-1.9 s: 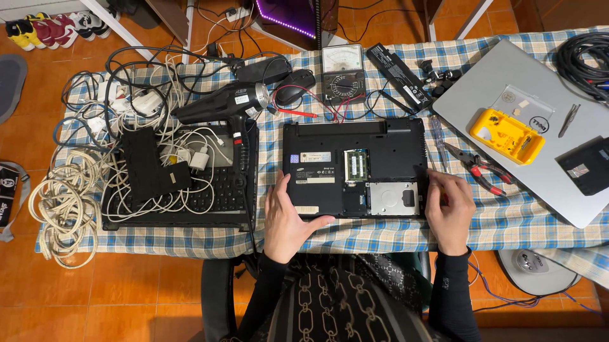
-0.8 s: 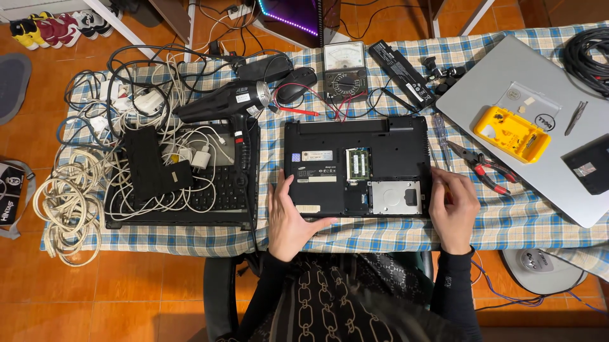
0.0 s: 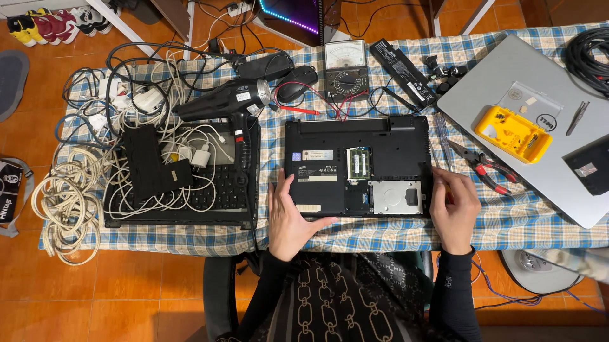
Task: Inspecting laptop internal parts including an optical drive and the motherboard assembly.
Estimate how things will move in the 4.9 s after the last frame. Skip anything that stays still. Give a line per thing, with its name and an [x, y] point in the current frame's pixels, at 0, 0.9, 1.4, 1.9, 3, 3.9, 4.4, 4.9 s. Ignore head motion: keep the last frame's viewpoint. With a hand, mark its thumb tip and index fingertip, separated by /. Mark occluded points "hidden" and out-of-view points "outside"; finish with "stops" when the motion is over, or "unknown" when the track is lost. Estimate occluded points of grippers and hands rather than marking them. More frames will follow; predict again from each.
left hand: [334, 221]/[289, 176] [334, 220]/[288, 175] [332, 218]/[288, 174] [329, 214]/[282, 177] [330, 214]/[278, 186] [304, 186]/[276, 165] [289, 175]/[282, 161] [285, 176]/[280, 161]
right hand: [440, 180]/[437, 170] [438, 182]/[435, 171] [430, 188]/[426, 173] [424, 183]/[426, 169] [435, 184]/[431, 173] stops

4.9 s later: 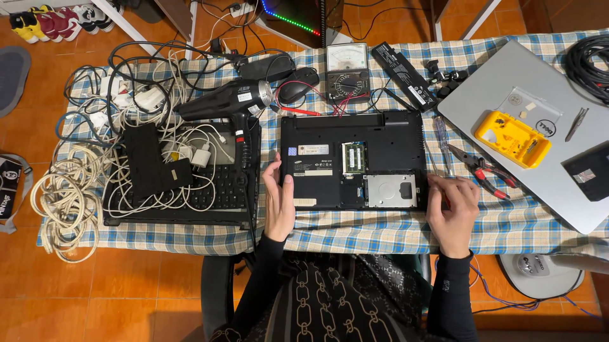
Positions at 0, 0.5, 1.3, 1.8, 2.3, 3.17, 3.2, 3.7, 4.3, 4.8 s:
left hand: [287, 176]/[282, 162] [287, 178]/[282, 163] [325, 203]/[287, 169] [329, 209]/[288, 168] stops

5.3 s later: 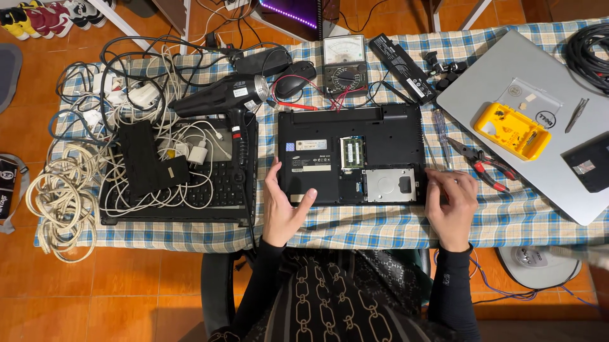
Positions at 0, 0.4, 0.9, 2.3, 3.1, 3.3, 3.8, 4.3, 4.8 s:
left hand: [313, 191]/[277, 164] [300, 186]/[278, 164] [320, 205]/[279, 173] [327, 216]/[284, 176] [321, 206]/[281, 175] [322, 207]/[281, 174] [325, 209]/[282, 174] stops
right hand: [434, 181]/[429, 172] [434, 181]/[429, 172] [435, 183]/[430, 173] [434, 182]/[429, 172] [434, 182]/[429, 172] [434, 182]/[429, 172] [435, 181]/[430, 172] [435, 182]/[430, 173] [451, 190]/[460, 181]

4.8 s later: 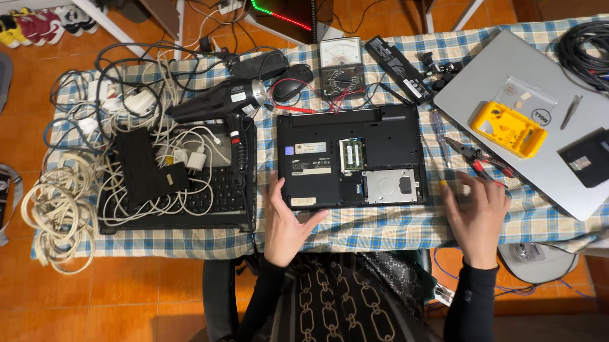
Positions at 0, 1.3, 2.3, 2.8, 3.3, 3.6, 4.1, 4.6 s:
long screwdriver with yellow and red handle: [441, 176] [548, 149] [545, 112] [535, 113] stops
left hand: [327, 213]/[281, 178] [325, 201]/[286, 169] stops
right hand: [448, 189]/[457, 180] [594, 170]/[589, 159] [567, 124]/[566, 113] [567, 124]/[565, 112] [565, 123]/[564, 112] stops

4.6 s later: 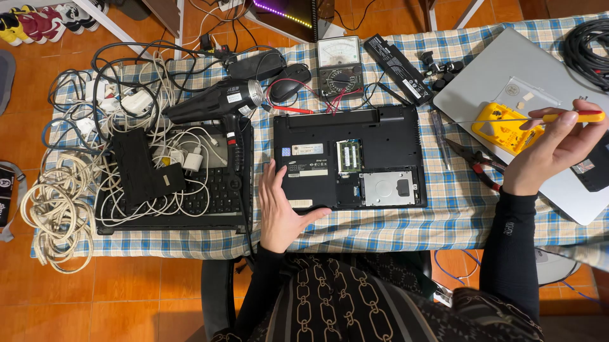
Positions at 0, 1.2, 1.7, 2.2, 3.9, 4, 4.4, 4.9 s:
long screwdriver with yellow and red handle: [529, 119] [552, 124] [561, 96] [541, 107] stops
left hand: [328, 211]/[282, 166] [338, 217]/[291, 174] [369, 220]/[343, 183] [367, 216]/[343, 179] [362, 211]/[340, 178] stops
right hand: [566, 122]/[565, 113] [598, 129]/[594, 117] outside/[587, 104] [592, 104]/[582, 99] [588, 105]/[576, 102] [586, 107]/[577, 102] stops

